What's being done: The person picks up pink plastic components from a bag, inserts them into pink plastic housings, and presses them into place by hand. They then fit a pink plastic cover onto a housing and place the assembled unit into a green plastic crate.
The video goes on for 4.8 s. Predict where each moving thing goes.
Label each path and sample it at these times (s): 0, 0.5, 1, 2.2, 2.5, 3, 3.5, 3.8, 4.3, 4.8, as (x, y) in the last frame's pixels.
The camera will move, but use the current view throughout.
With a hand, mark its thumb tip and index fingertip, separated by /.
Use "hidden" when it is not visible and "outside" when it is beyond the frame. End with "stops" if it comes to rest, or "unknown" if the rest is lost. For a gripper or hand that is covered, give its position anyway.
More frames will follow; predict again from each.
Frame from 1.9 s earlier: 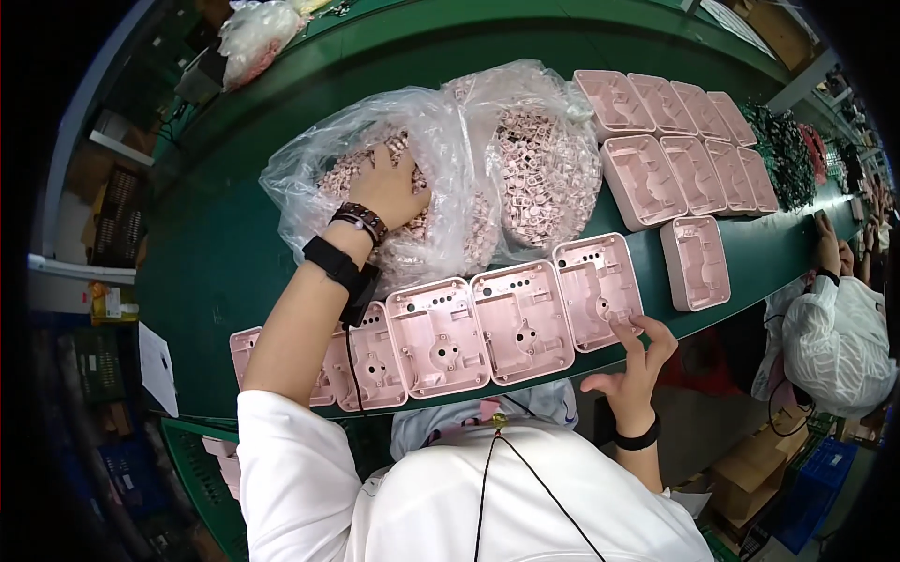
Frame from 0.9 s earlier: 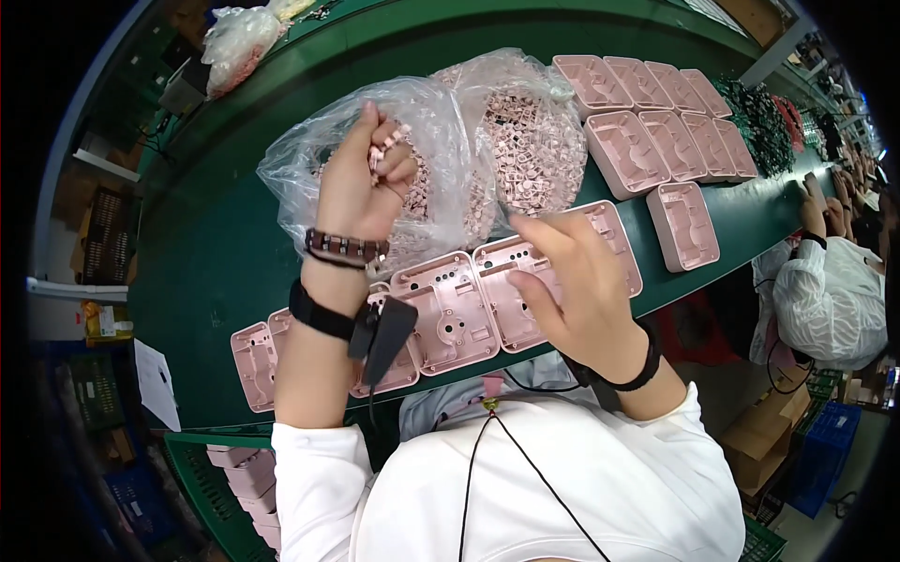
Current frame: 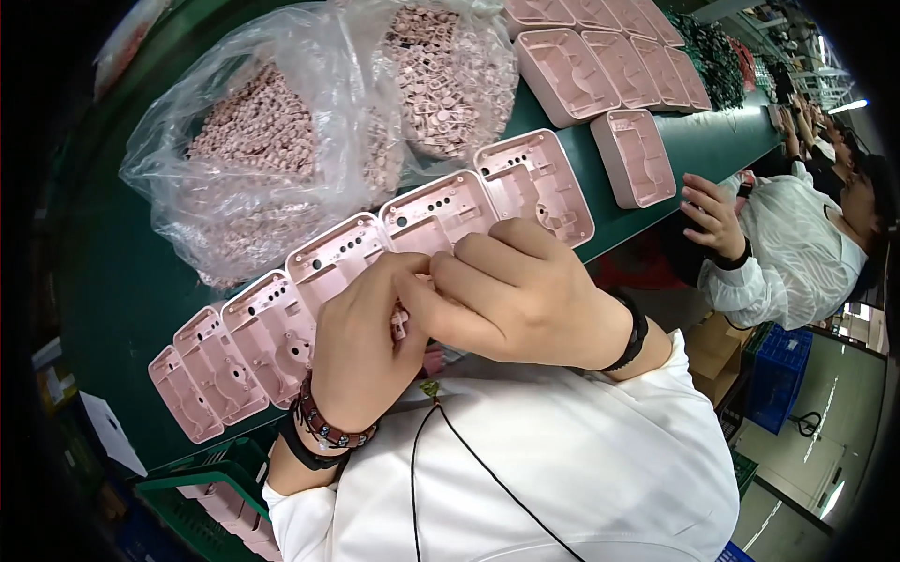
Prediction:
handful of small pink button strips: (401, 325) (421, 305) (258, 329) (262, 353) (276, 351) (341, 349) (312, 343) (311, 355) (330, 363) (337, 383)
pink button strip: hidden (479, 260) (533, 153) hidden hidden (498, 160) stops
pink button strip: hidden hidden hidden hidden hidden hidden hidden (293, 311) (361, 320) (369, 333)
left hand: (428, 288)/(424, 267) (473, 293)/(474, 267) (282, 292)/(279, 278) (282, 319)/(280, 311) (235, 314)/(276, 301) (273, 285)/(359, 267) (246, 317)/(345, 280) (260, 321)/(337, 300) (374, 343)/(367, 333) (390, 357)/(370, 348)
right hand: (448, 303)/(416, 270) (501, 284)/(501, 256) (554, 159)/(556, 148) (543, 163)/(538, 157) (553, 166)/(533, 159) (352, 330)/(324, 299) (334, 362)/(301, 323) (338, 329)/(301, 299) (405, 344)/(378, 333) (402, 348)/(395, 327)

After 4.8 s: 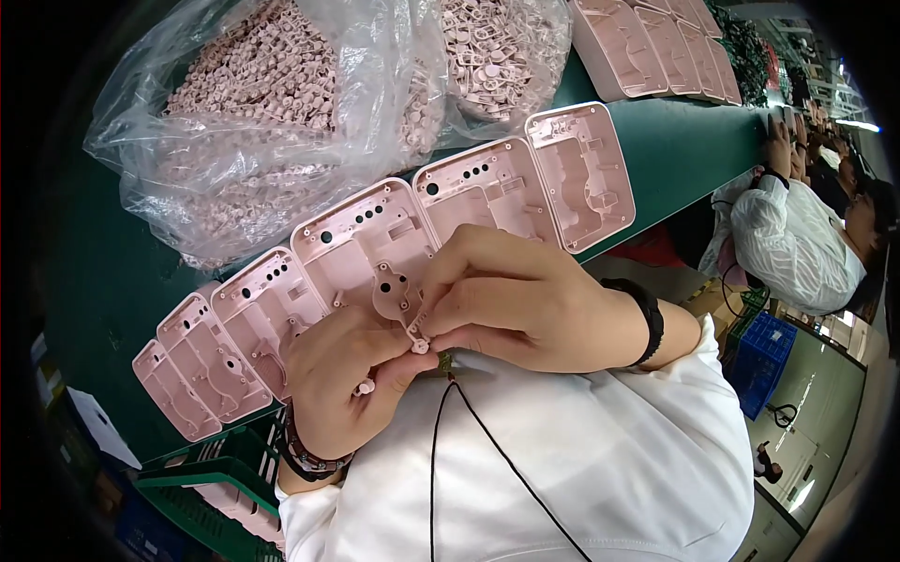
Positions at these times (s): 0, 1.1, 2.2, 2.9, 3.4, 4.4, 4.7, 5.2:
handful of small pink button strips: (364, 388) (256, 382) (294, 390) (272, 407) (259, 418) (279, 414) (288, 410) (280, 408)
pink button strip: (418, 339) hidden (460, 180) stops
pink button strip: hidden hidden (306, 349) (359, 223) hidden hidden hidden hidden
pink button strip: hidden hidden hidden hidden hidden (248, 348) (260, 357) (256, 367)
left hand: (427, 355)/(402, 344) (183, 353)/(251, 331) (296, 371)/(335, 355) (269, 386)/(291, 374) (216, 388)/(258, 376) (220, 396)/(279, 322) (256, 386)/(286, 334) (259, 375)/(256, 328)
right hand: (444, 345)/(438, 322) (417, 257)/(393, 246) (353, 371)/(326, 366) (391, 240)/(384, 228) (399, 211)/(405, 200) (269, 351)/(262, 339) (275, 357)/(271, 349) (265, 381)/(246, 360)

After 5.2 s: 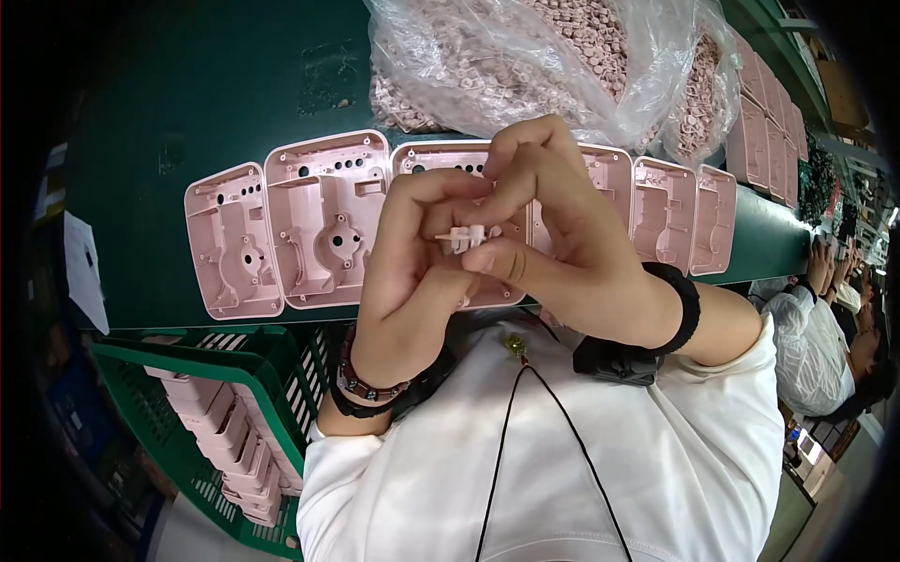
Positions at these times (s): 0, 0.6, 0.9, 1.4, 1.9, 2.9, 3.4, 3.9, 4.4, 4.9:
handful of small pink button strips: (463, 296) (431, 304) (387, 301) (326, 296) (307, 311) (345, 334) (349, 312) (285, 329) (274, 343) (273, 333)
pink button strip: (465, 236) (476, 253) (480, 261) (459, 156) hidden hidden hidden hidden hidden hidden
pink button strip: hidden hidden hidden (300, 229) (272, 244) (345, 275) (320, 263) (337, 160) hidden hidden
left hand: (458, 248)/(491, 196) (490, 269)/(502, 264) (500, 281)/(500, 271) (283, 233)/(315, 191) (268, 256)/(272, 207) (324, 284)/(350, 253) (307, 255)/(357, 219) (223, 289)/(263, 249) (212, 308)/(251, 280) (207, 303)/(243, 268)
right hand: (468, 256)/(472, 220) (507, 258)/(505, 218) (523, 272)/(510, 253) (478, 166)/(480, 153) (485, 171)/(479, 159) (408, 291)/(374, 265) (354, 272)/(341, 257) (353, 149)/(348, 139) (359, 148)/(363, 140) (354, 146)/(351, 143)

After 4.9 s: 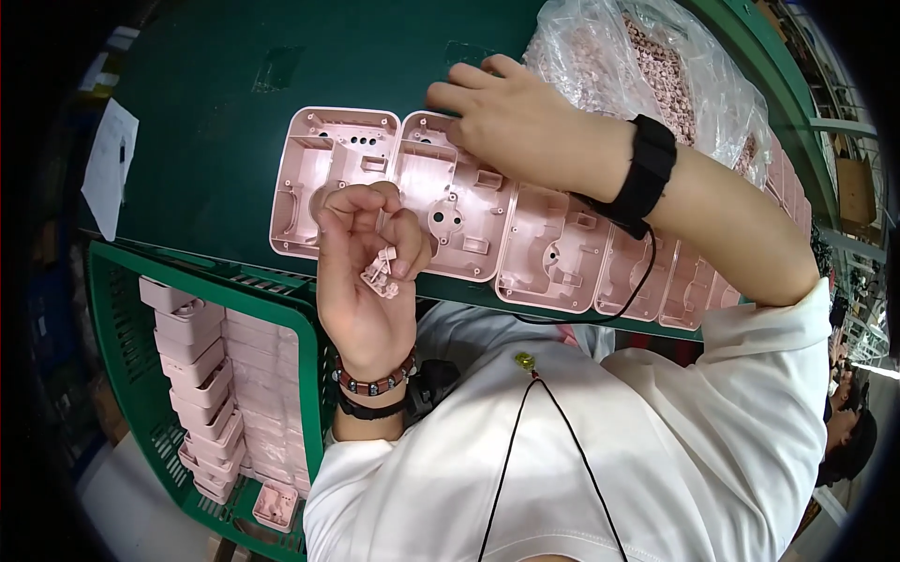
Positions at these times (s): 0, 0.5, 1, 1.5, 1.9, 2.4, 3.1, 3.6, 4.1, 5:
handful of small pink button strips: (381, 273) (386, 271) (401, 289) (388, 281) (311, 276) (303, 289) (301, 279) (365, 162) hidden hidden
pink button strip: hidden hidden (387, 221) (365, 265) (345, 143) hidden hidden (443, 107) hidden hidden
left hand: (310, 218)/(377, 197) (319, 204)/(383, 196) (368, 213)/(417, 223) (352, 226)/(397, 264) (245, 263)/(300, 245) (238, 284)/(289, 255) (238, 282)/(284, 252) (365, 189)/(332, 92) (648, 80)/(647, 46) (765, 203)/(746, 190)
right hand: (475, 142)/(472, 138) (405, 253)/(390, 230) (423, 261)/(419, 232) (410, 269)/(400, 246) (368, 122)/(361, 117) (368, 117)/(349, 112) (389, 126)/(371, 119) (810, 237)/(807, 216) (694, 124)/(698, 104) (716, 119)/(711, 108)

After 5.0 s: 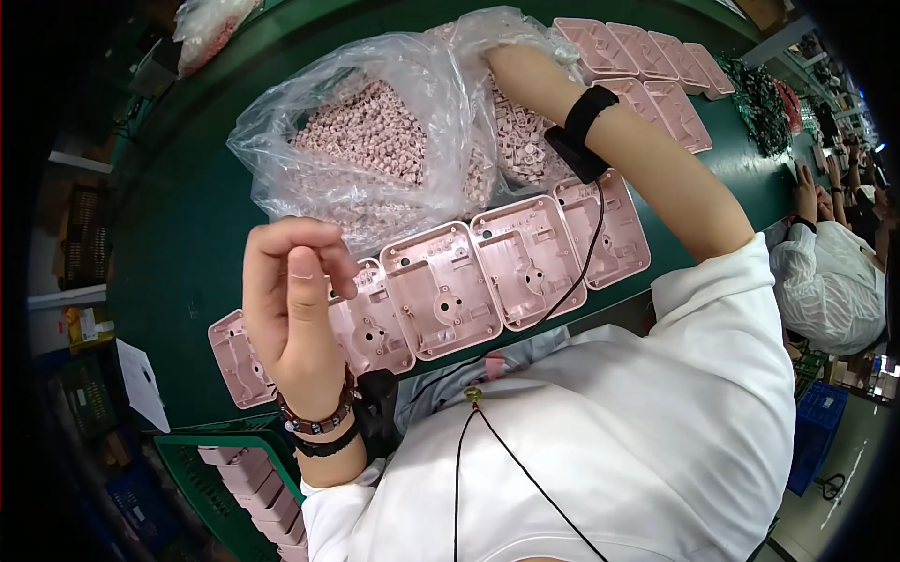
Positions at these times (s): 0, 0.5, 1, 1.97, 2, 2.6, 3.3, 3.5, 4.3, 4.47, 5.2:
handful of round pink buttons: hidden hidden hidden (551, 275) (553, 274) (552, 257) (547, 231) (546, 223) hidden hidden (512, 325)
round pink button: hidden hidden hidden hidden hidden hidden hidden (610, 235) (561, 197) (563, 195) (558, 188)
round pink button: hidden hidden hidden hidden hidden hidden (543, 188) (571, 192) hidden hidden (547, 292)
left hand: (311, 249)/(332, 232) (454, 209)/(508, 199) (473, 239)/(513, 241) (595, 269)/(594, 258) (596, 269)/(596, 258) (570, 220)/(584, 226) (547, 196)/(551, 210) (578, 206)/(573, 216) (563, 284)/(570, 270) (567, 280)/(569, 268) (553, 308)/(549, 289)
right hand: (498, 70)/(488, 63) (436, 317)/(416, 299) (461, 319)/(430, 290) (592, 243)/(565, 204) (594, 243)/(567, 203) (596, 269)/(561, 231) (570, 310)/(567, 303) (625, 262)/(632, 247) (584, 207)/(579, 193) (593, 202)/(584, 193) (561, 282)/(557, 261)

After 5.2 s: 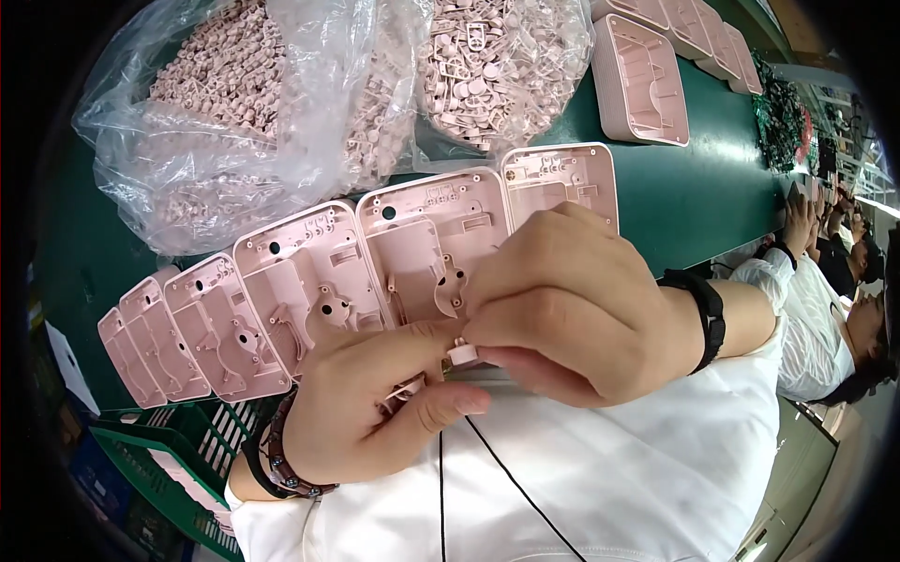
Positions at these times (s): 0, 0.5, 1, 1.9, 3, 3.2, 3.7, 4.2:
handful of round pink buttons: (404, 392) (361, 389) (330, 376) (276, 351) hidden hidden (182, 406) (193, 397)
round pink button: (461, 351) (436, 362) (384, 206) hidden hidden hidden hidden hidden
left hand: (469, 373)/(468, 334) (432, 381)/(444, 337) (385, 328)/(389, 273) (210, 308)/(293, 227) (310, 348)/(286, 317) (304, 360)/(282, 326) (124, 393)/(202, 325) (141, 389)/(215, 347)
right hand: (488, 335)/(485, 318) (472, 359)/(477, 361) (425, 208)/(416, 198) (300, 377)/(273, 340) (303, 242)/(293, 234) (301, 241)/(300, 233) (224, 281)/(220, 275) (322, 244)/(301, 241)

